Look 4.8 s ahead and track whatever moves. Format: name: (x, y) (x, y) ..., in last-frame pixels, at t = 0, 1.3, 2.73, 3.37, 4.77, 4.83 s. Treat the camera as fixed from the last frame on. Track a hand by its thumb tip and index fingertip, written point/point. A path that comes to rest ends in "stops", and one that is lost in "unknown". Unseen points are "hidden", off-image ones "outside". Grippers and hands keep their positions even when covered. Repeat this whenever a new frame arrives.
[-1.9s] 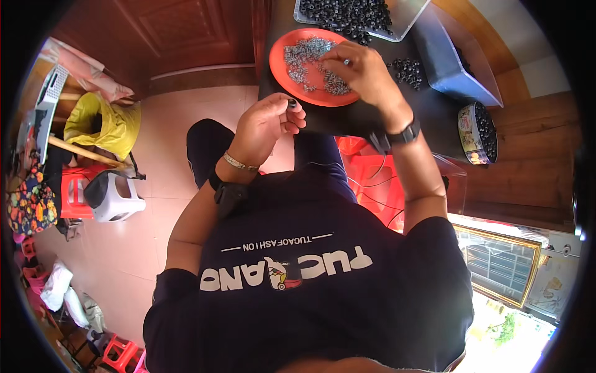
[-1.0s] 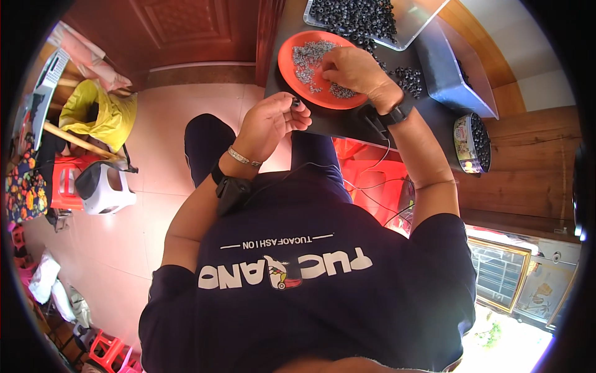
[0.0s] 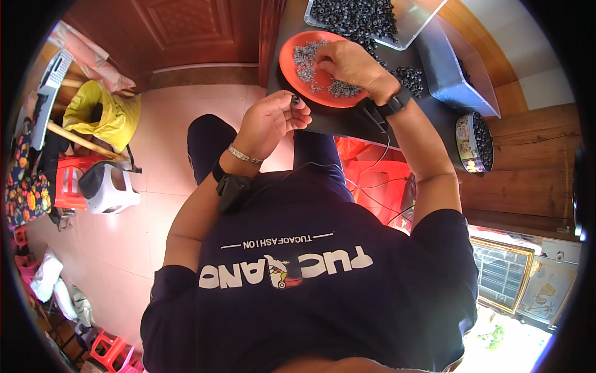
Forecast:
small black plastic cap: (295, 100) (308, 90) (303, 97) (303, 100) (313, 86) (311, 86)
left hand: (284, 95)/(297, 104) (298, 86)/(310, 96) (293, 93)/(307, 104) (293, 95)/(308, 106) (298, 82)/(316, 91) (297, 82)/(315, 90)
right hand: (326, 66)/(320, 62) (388, 70)/(389, 65) (397, 74)/(395, 71) (393, 75)/(391, 70) (330, 81)/(321, 73) (331, 80)/(323, 72)

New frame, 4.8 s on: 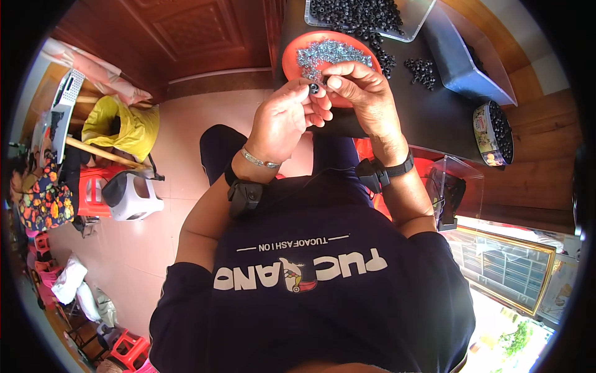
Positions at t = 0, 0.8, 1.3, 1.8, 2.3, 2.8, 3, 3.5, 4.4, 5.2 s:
small black plastic cap: (314, 89) (317, 92) (322, 94) (327, 98) (322, 100) hidden hidden hidden hidden hidden
left hand: (300, 86)/(318, 93) (307, 89)/(323, 93) (309, 88)/(324, 89) (315, 91)/(335, 91) (311, 94)/(329, 94) (290, 90)/(311, 93) (292, 92)/(310, 99) (288, 95)/(304, 105) (317, 95)/(332, 98) (311, 101)/(322, 104)
right hand: (333, 81)/(324, 74) (322, 92)/(323, 84) (323, 105)/(327, 85) (328, 109)/(334, 91) (323, 107)/(329, 94) (438, 37)/(443, 29) (485, 32)/(488, 27) (411, 56)/(408, 54) (332, 110)/(334, 96) (324, 116)/(324, 103)

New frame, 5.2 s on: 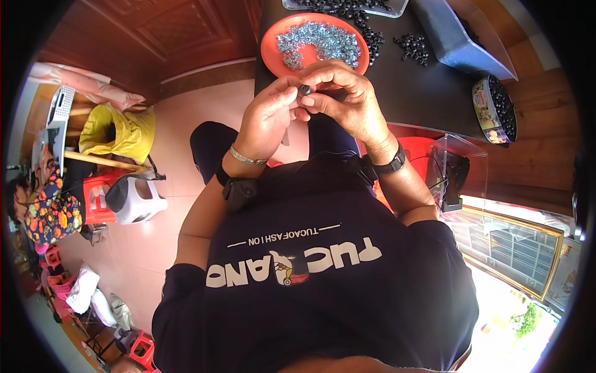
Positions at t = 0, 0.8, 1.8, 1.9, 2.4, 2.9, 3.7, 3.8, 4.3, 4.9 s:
small black plastic cap: (304, 90) (299, 97) (287, 95) (287, 96) (288, 94) (300, 76) (298, 82) (298, 85) (289, 83) (290, 86)
left hand: (291, 86)/(304, 88) (286, 88)/(308, 90) (276, 94)/(291, 100) (276, 94)/(291, 99) (276, 92)/(293, 97) (287, 74)/(307, 82) (286, 78)/(301, 81) (288, 78)/(301, 82) (276, 81)/(292, 87) (276, 84)/(294, 92)
right hand: (308, 100)/(306, 87) (301, 105)/(300, 88) (307, 52)/(308, 48) (304, 55)/(305, 50) (321, 54)/(316, 48) (310, 72)/(301, 64) (307, 89)/(302, 74) (310, 89)/(306, 76) (394, 46)/(391, 40) (400, 51)/(399, 48)

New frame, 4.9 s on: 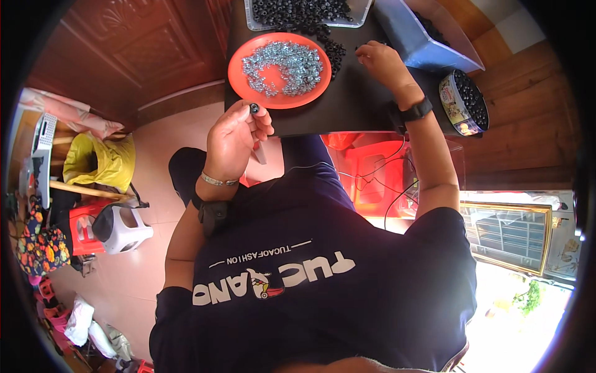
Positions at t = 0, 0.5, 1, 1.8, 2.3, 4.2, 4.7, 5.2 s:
small black plastic cap: (254, 108) (270, 99) (270, 98) (268, 101) (269, 103) hidden hidden hidden
tiny black plastic insert: hidden (290, 76) (274, 90) hidden hidden hidden hidden hidden
left hand: (241, 108)/(258, 113) (255, 97)/(272, 103) (256, 97)/(272, 103) (255, 98)/(271, 94) (256, 99)/(280, 96) (239, 108)/(258, 112) (239, 110)/(258, 114) unknown
right hand: (361, 59)/(360, 56) (297, 72)/(285, 72) (280, 82)/(274, 85) (270, 113)/(270, 91) (270, 112)/(271, 92) (357, 48)/(358, 44) (368, 34)/(364, 31) (371, 44)/(369, 41)

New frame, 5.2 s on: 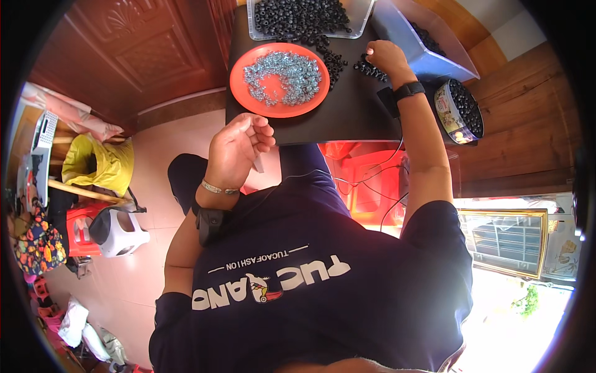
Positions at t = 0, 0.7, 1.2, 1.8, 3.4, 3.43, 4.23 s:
small black plastic cap: hidden hidden (285, 112) (276, 124) (282, 68) (283, 68) (249, 102)
right hand: (371, 56)/(369, 53) (354, 51)/(352, 48) (289, 120)/(286, 97) (280, 128)/(276, 115) (287, 70)/(287, 70) (288, 71)/(289, 71) (337, 69)/(338, 66)

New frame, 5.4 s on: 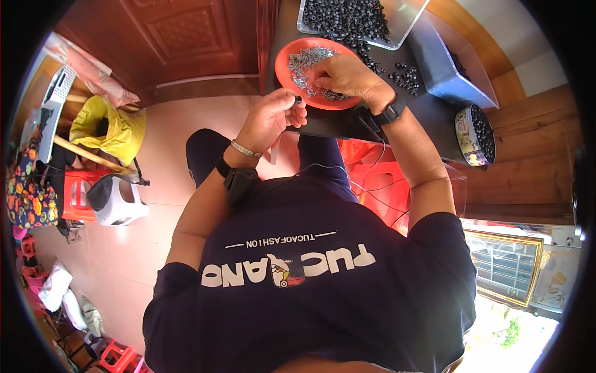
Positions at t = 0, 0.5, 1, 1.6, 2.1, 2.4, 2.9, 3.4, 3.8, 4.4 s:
small black plastic cap: (298, 100) (301, 99) (303, 99) (304, 95) (300, 100) (302, 115) (293, 112) (296, 110) (309, 98) (319, 96)
tiny black plastic insert: hidden hidden hidden hidden hidden hidden (340, 92) (330, 77) (326, 85) (332, 89)
left hand: (289, 97)/(298, 103) (291, 97)/(303, 103) (294, 96)/(303, 104) (294, 91)/(306, 99) (292, 93)/(311, 94) (293, 106)/(307, 109) (281, 106)/(294, 117) (285, 106)/(296, 115) (297, 92)/(309, 101) (305, 90)/(320, 98)
right hand: (320, 83)/(322, 82) (321, 84)/(321, 81) (329, 73)/(325, 70) (315, 85)/(311, 82) (304, 109)/(306, 94) (305, 122)/(308, 108) (346, 89)/(345, 84) (336, 80)/(329, 74) (332, 82)/(324, 80) (340, 88)/(329, 82)

